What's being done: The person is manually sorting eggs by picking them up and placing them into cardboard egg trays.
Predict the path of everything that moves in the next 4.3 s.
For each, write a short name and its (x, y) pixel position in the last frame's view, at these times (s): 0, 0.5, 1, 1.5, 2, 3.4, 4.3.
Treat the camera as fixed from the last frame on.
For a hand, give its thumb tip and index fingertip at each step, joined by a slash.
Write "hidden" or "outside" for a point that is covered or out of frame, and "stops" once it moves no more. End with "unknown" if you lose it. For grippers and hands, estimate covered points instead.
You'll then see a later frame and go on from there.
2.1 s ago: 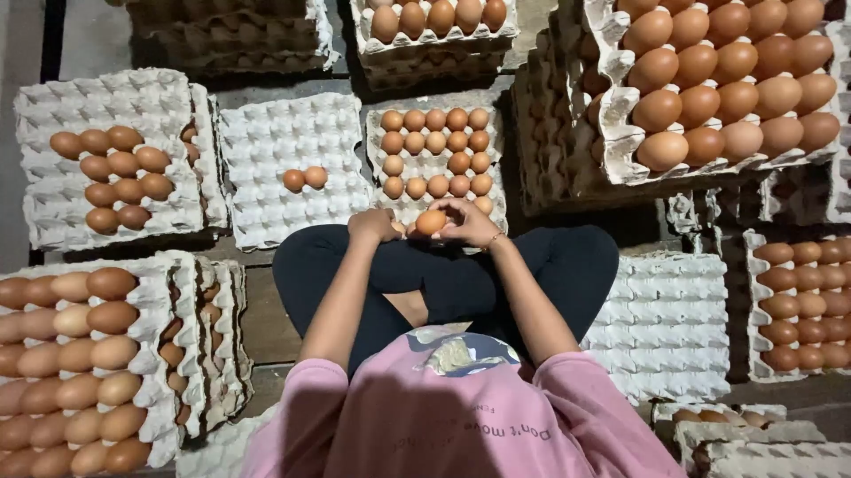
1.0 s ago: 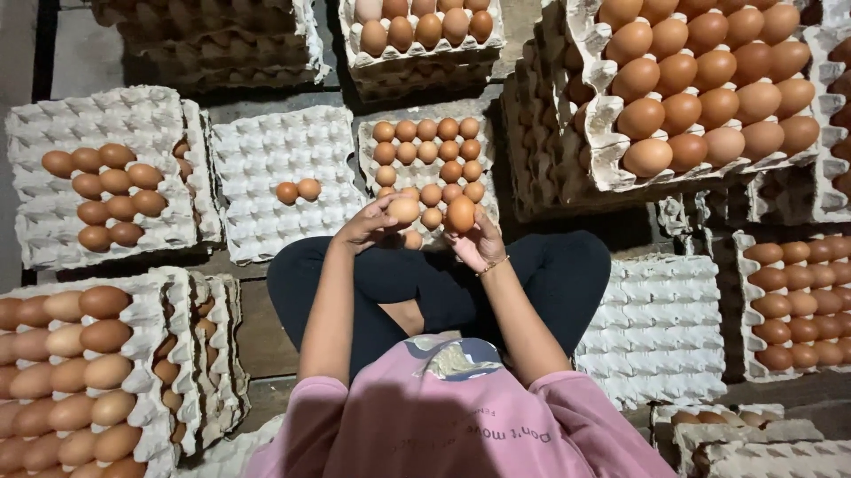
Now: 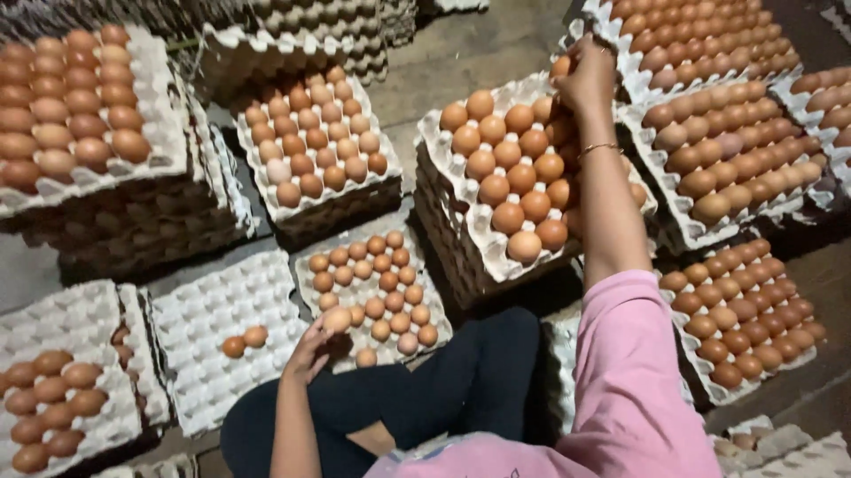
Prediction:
brown egg: (562, 66) (553, 78) (554, 96) (554, 96) hidden hidden hidden
light tan egg: (335, 320) (345, 306) (405, 206) (435, 205) (535, 84) hidden hidden
pinkish tan egg: (366, 357) (366, 357) hidden hidden hidden (371, 330) (511, 90)
left hand: (334, 330)/(336, 308) (339, 311)/(346, 293) (431, 221)/(386, 189) (442, 217)/(426, 203) (359, 272)/(341, 240) (372, 344)/(362, 316) (344, 344)/(339, 328)
right hand: (556, 78)/(568, 58) (539, 88)/(554, 80) (422, 186)/(408, 196) (436, 207)/(433, 180) (537, 93)/(540, 94) (394, 325)/(388, 317) (510, 102)/(520, 90)

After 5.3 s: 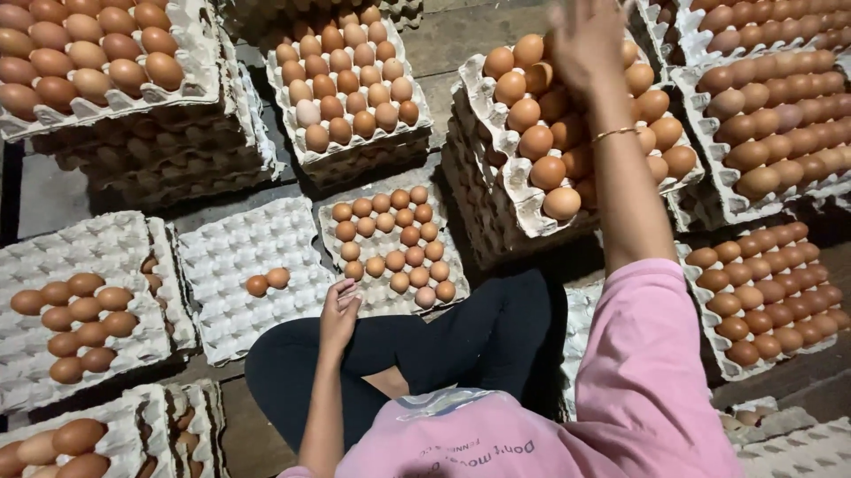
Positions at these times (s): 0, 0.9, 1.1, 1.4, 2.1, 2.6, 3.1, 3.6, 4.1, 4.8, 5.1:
left hand: (358, 296)/(353, 281) (372, 326)/(364, 307) (380, 349)/(373, 330) (375, 357)/(371, 338) (452, 341)/(447, 317) (445, 346)/(442, 325) (437, 353)/(436, 334) (419, 362)/(418, 343) (470, 331)/(469, 311) (453, 165)/(440, 176) (459, 145)/(446, 156)
right hand: (557, 9)/(565, 7) (654, 218)/(690, 189) (597, 248)/(601, 231) (612, 272)/(588, 253) (592, 270)/(575, 266) (574, 304)/(573, 292) (564, 340)/(567, 331) (572, 374)/(578, 369) (569, 320)/(576, 322) (595, 209)/(591, 218) (596, 192)/(587, 198)

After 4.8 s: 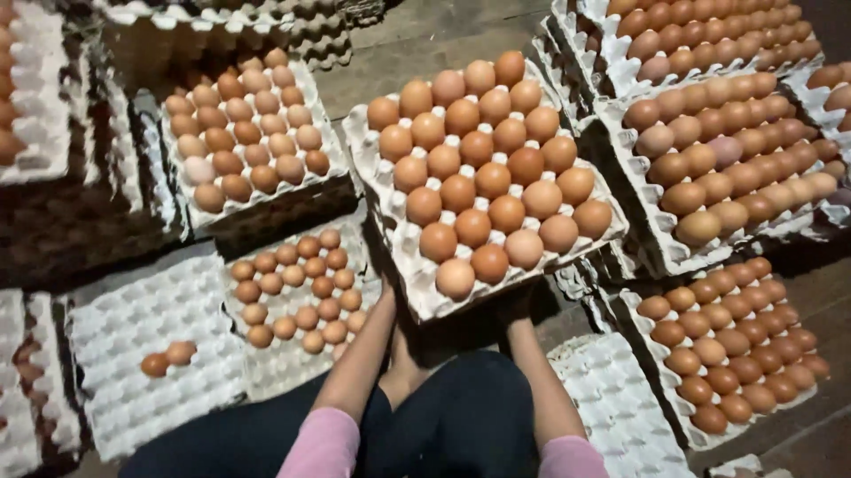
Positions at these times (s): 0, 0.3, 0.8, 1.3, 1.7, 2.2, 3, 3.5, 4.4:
tall stack of filled egg trays: (481, 189) (482, 173) (483, 81) (489, 71) (457, 167) stops
white cardboard egg tray: (614, 409) (614, 409) (614, 409) (614, 409) (614, 409) (613, 429) (626, 425) (639, 399) (441, 275)
left hand: (378, 210)/(371, 221) (383, 189)/(375, 199) (403, 142)/(393, 151) (397, 146)/(388, 152) (374, 239)/(373, 229) (236, 331)/(236, 303) outside outside (283, 359)/(284, 349)
right hand: (536, 249)/(536, 257) (534, 231)/(528, 237) (521, 166)/(513, 170) (511, 162)/(502, 162) (514, 293)/(517, 285) (537, 404)/(591, 399) (568, 411)/(594, 399) (594, 436)/(629, 403) (407, 298)/(430, 280)

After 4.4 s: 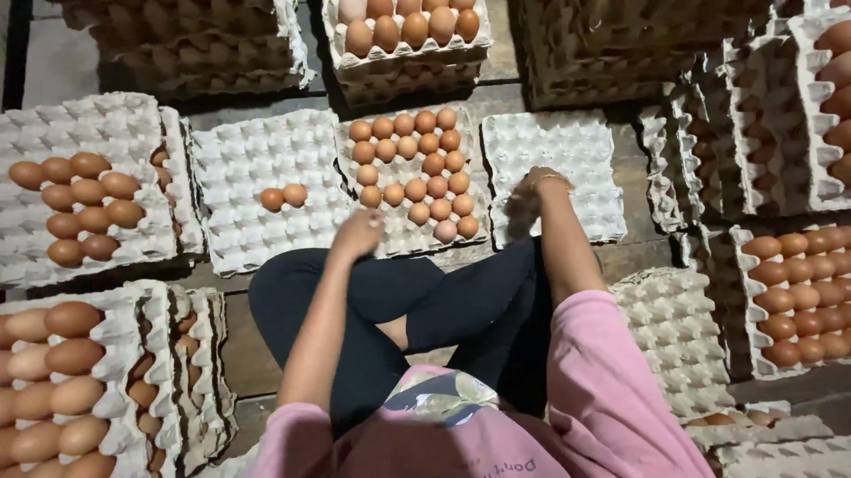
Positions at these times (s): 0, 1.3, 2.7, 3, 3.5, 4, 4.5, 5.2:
brown egg: (433, 163) (475, 140) (538, 192) stops
pinkish brown egg: (437, 186) (437, 186) (437, 186) (436, 193) (437, 166) (469, 143) (469, 155) (566, 183)
left hand: (386, 223)/(384, 217) (389, 244)/(382, 236) stops
right hand: (512, 194)/(533, 184) (488, 133)/(468, 111) (462, 183)/(465, 166) (435, 203)/(435, 183) (446, 165)/(447, 152) (484, 129)/(463, 125) (480, 137)/(465, 137) (562, 193)/(569, 178)

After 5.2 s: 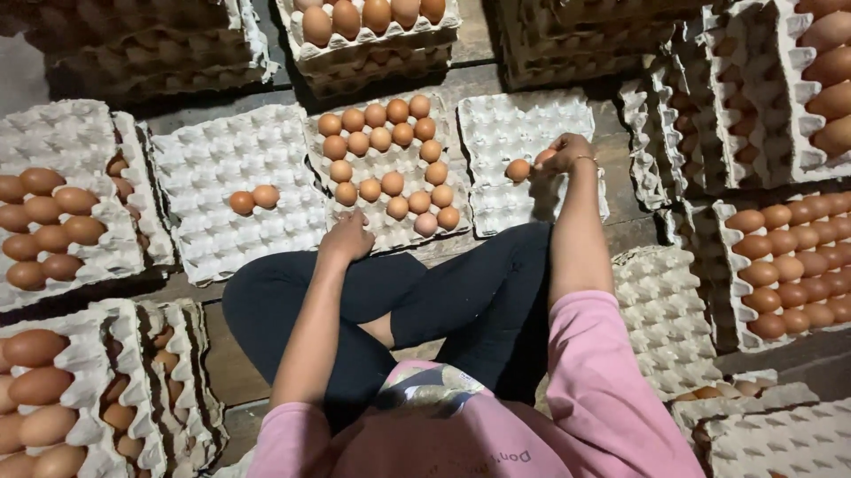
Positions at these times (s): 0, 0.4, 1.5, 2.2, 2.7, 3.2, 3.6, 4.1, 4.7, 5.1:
tan egg: (419, 202) (419, 202) (419, 202) (429, 151) (410, 159) (401, 179) (425, 167) (505, 151) stops
light brown egg: (392, 183) (392, 183) (392, 183) (363, 184) (333, 185) (340, 196) (336, 200) (327, 196) (338, 175) (363, 179)
left hand: (371, 237)/(365, 228) (373, 235)/(365, 225) (372, 235)/(364, 227) (398, 187)/(389, 168) (320, 187)/(321, 157) (321, 184)/(346, 179) (321, 183)/(345, 184) (321, 184)/(329, 184) (336, 175)/(337, 160) (381, 194)/(367, 163)
right hand: (542, 170)/(548, 153) (538, 168)/(543, 155) (412, 220)/(413, 193) (428, 147)/(411, 124) (425, 154)/(407, 132) (409, 163)/(384, 155) (419, 176)/(422, 154) (503, 147)/(510, 143) (476, 130)/(482, 113) (369, 163)/(367, 171)

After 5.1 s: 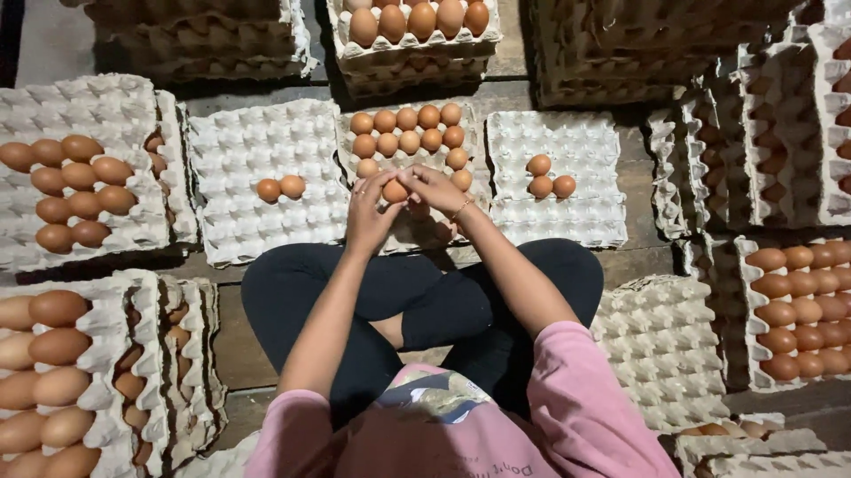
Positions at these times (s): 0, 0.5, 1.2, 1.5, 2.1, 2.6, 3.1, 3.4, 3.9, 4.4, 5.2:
light brown egg: (395, 189) (543, 143) (556, 170) stops
dark brown egg: (428, 117) (428, 117) (428, 117) (428, 117) (423, 124) (436, 123) (479, 130) (571, 161) (557, 213) stops
left hand: (409, 205)/(399, 173) (402, 206)/(379, 168) (381, 198)/(359, 173) (379, 198)/(358, 171) (379, 197)/(358, 171) (378, 199)/(358, 174) (378, 195)/(362, 171) (378, 197)/(361, 174) (372, 197)/(355, 177) (374, 199)/(357, 178) (379, 199)/(362, 182)
right hand: (401, 172)/(396, 180) (537, 147)/(542, 132) (551, 177)/(561, 163) (523, 144)/(527, 120) (421, 136)/(429, 116) (452, 118)/(439, 117) (493, 108)/(480, 111) (567, 156)/(581, 143) (550, 220)/(566, 204) (542, 256)/(583, 216) (535, 186)/(550, 174)

